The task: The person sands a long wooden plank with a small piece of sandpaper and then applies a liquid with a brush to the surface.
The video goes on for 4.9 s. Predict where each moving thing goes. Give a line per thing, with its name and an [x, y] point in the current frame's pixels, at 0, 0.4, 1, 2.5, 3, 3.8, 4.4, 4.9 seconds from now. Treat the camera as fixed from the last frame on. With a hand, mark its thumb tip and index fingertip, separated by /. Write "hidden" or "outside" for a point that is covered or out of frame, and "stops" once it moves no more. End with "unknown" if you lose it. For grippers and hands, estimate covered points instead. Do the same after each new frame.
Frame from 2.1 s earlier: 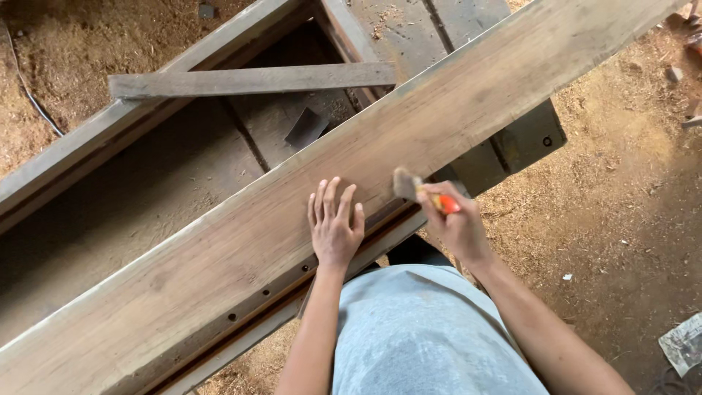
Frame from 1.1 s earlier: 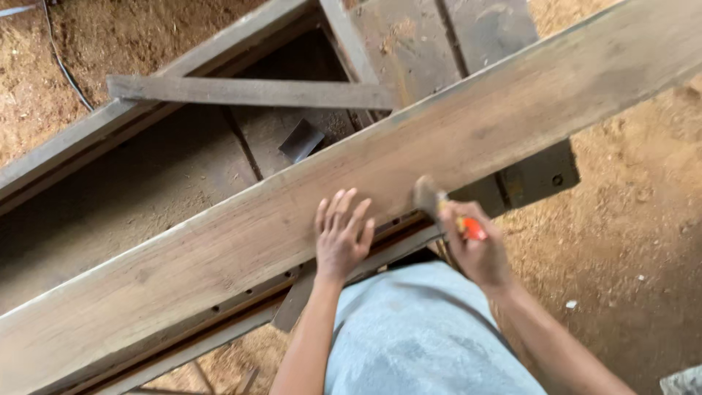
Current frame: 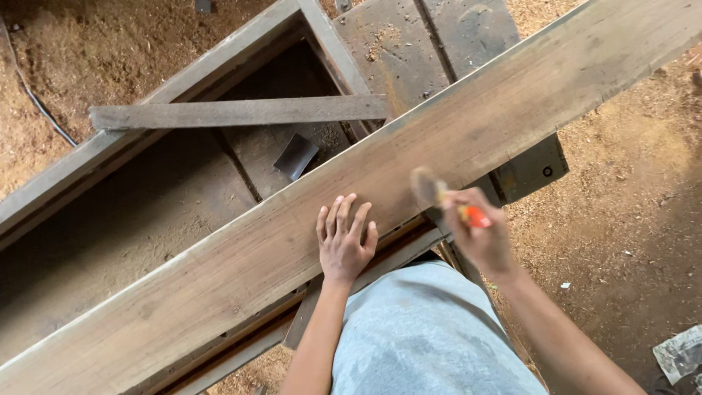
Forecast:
paintbrush with orange-tipped handle: [448, 200] [434, 182] [458, 196] [475, 179] [458, 185] [444, 205] [438, 215] [436, 211]
right hand: [440, 210]/[439, 206] [440, 189]/[439, 186] [455, 204]/[452, 197] [472, 187]/[470, 189] [459, 191]/[459, 194] [441, 204]/[442, 212] [435, 204]/[437, 213] [434, 202]/[438, 210]

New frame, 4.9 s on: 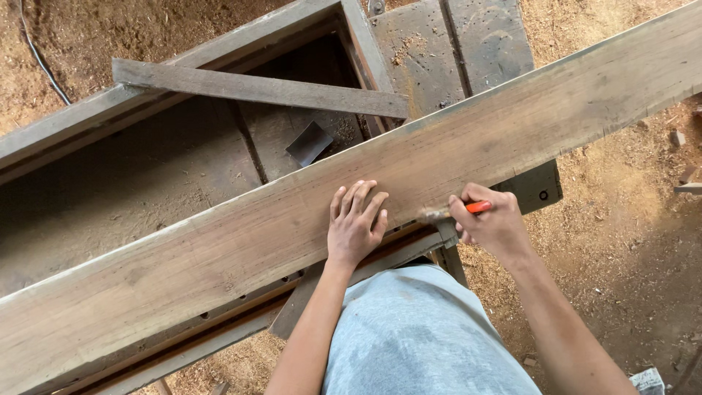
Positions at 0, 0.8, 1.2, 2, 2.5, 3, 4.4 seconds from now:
paintbrush with orange-tipped handle: [453, 211] [450, 200] [437, 181] [438, 176] [427, 162] [419, 161] [385, 181]
left hand: [383, 213]/[383, 196] [382, 215]/[382, 198] [380, 216]/[380, 198] [380, 212]/[380, 196] [381, 210]/[380, 195] [382, 211]/[381, 196] [345, 224]/[342, 207]
right hand: [453, 201]/[455, 210] [447, 194]/[448, 202] [440, 179]/[440, 184] [437, 168]/[436, 176] [424, 159]/[427, 164] [417, 160]/[416, 162] [381, 176]/[381, 180]

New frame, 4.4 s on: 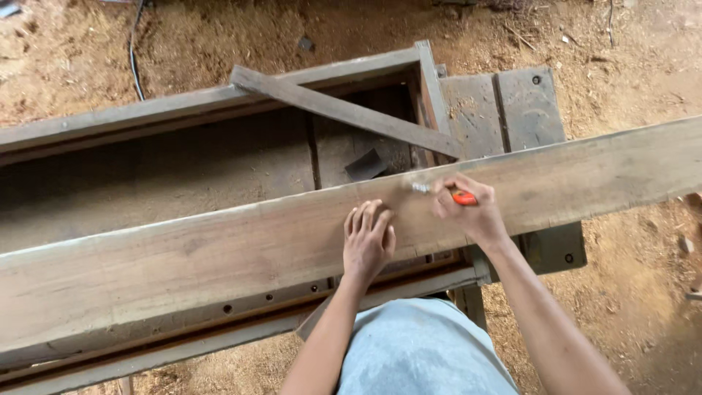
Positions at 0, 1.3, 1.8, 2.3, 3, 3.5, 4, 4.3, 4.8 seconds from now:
paintbrush with orange-tipped handle: [439, 191] [440, 189] [444, 212] [447, 198] [450, 206] [451, 205] [458, 216] [463, 213] [452, 195]
right hand: [436, 186]/[435, 190] [440, 193]/[439, 194] [443, 200]/[441, 210] [446, 202]/[443, 199] [453, 197]/[449, 201] [450, 205]/[446, 207] [457, 203]/[454, 214] [460, 199]/[457, 208] [452, 190]/[446, 190]

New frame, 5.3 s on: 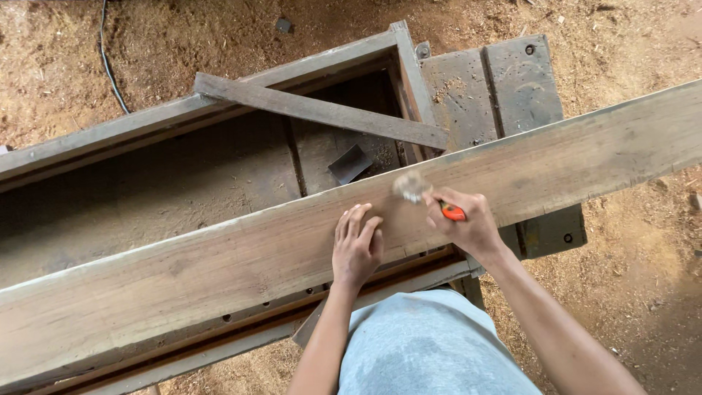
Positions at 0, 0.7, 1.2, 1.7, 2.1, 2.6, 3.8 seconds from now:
paintbrush with orange-tipped handle: [430, 199] [424, 194] [420, 215] [417, 194] [418, 195] [422, 227] [427, 224]
left hand: [377, 230]/[379, 218] [366, 231]/[366, 217] [362, 230]/[360, 215] [358, 228]/[355, 215] [359, 226]/[357, 212] stops
right hand: [430, 206]/[426, 204] [426, 198]/[421, 195] [417, 207]/[412, 209] [421, 202]/[413, 196] [421, 201]/[415, 203] [417, 216]/[410, 221] [423, 220]/[417, 218]

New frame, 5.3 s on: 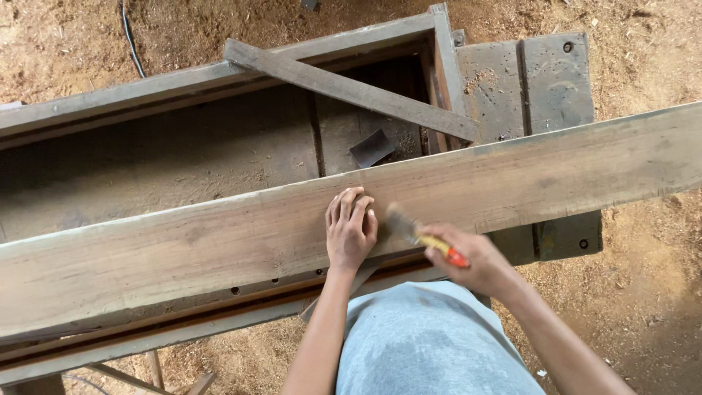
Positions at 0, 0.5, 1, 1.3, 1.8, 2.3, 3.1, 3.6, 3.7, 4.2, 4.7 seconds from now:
paintbrush with orange-tipped handle: [426, 236] [437, 246] [454, 253] [448, 253] [425, 262] [421, 241] [361, 274] [382, 254] [349, 277] [378, 249] [345, 276]
left hand: [369, 213]/[369, 200] [367, 212]/[367, 200] [366, 212]/[366, 200] [364, 216]/[365, 205] [355, 220]/[354, 213] [355, 232]/[352, 220] [307, 234]/[309, 222] stops
right hand: [432, 256]/[425, 240] [440, 271]/[427, 252] [450, 265]/[442, 254] [446, 264]/[441, 252] [434, 268]/[422, 250] [415, 268]/[409, 245] [364, 276]/[361, 255] [368, 269]/[365, 263] [358, 284]/[359, 273] [366, 267]/[364, 251] [355, 278]/[351, 262]

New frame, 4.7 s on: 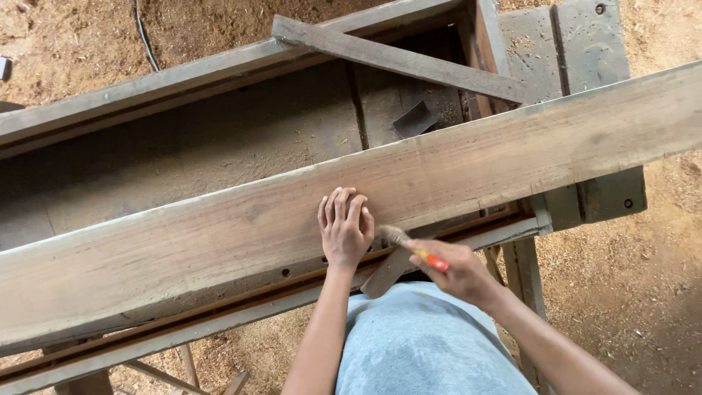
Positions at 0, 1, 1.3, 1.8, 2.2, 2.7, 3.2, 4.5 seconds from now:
paintbrush with orange-tipped handle: [412, 248] [412, 220] [408, 220] [438, 159] [398, 182] [429, 165] [406, 176] [400, 204]
left hand: [364, 210]/[362, 198] [364, 209]/[362, 198] [364, 209]/[362, 198] [363, 211]/[363, 200] [358, 211]/[356, 200] [346, 209]/[347, 196] [337, 211]/[339, 199] [340, 211]/[341, 198]
right hand: [423, 249]/[416, 234] [422, 224]/[414, 215] [417, 220]/[409, 211] [434, 172]/[425, 165] [404, 189]/[400, 176] [420, 171]/[415, 162] [414, 181]/[406, 171] [404, 215]/[396, 202]

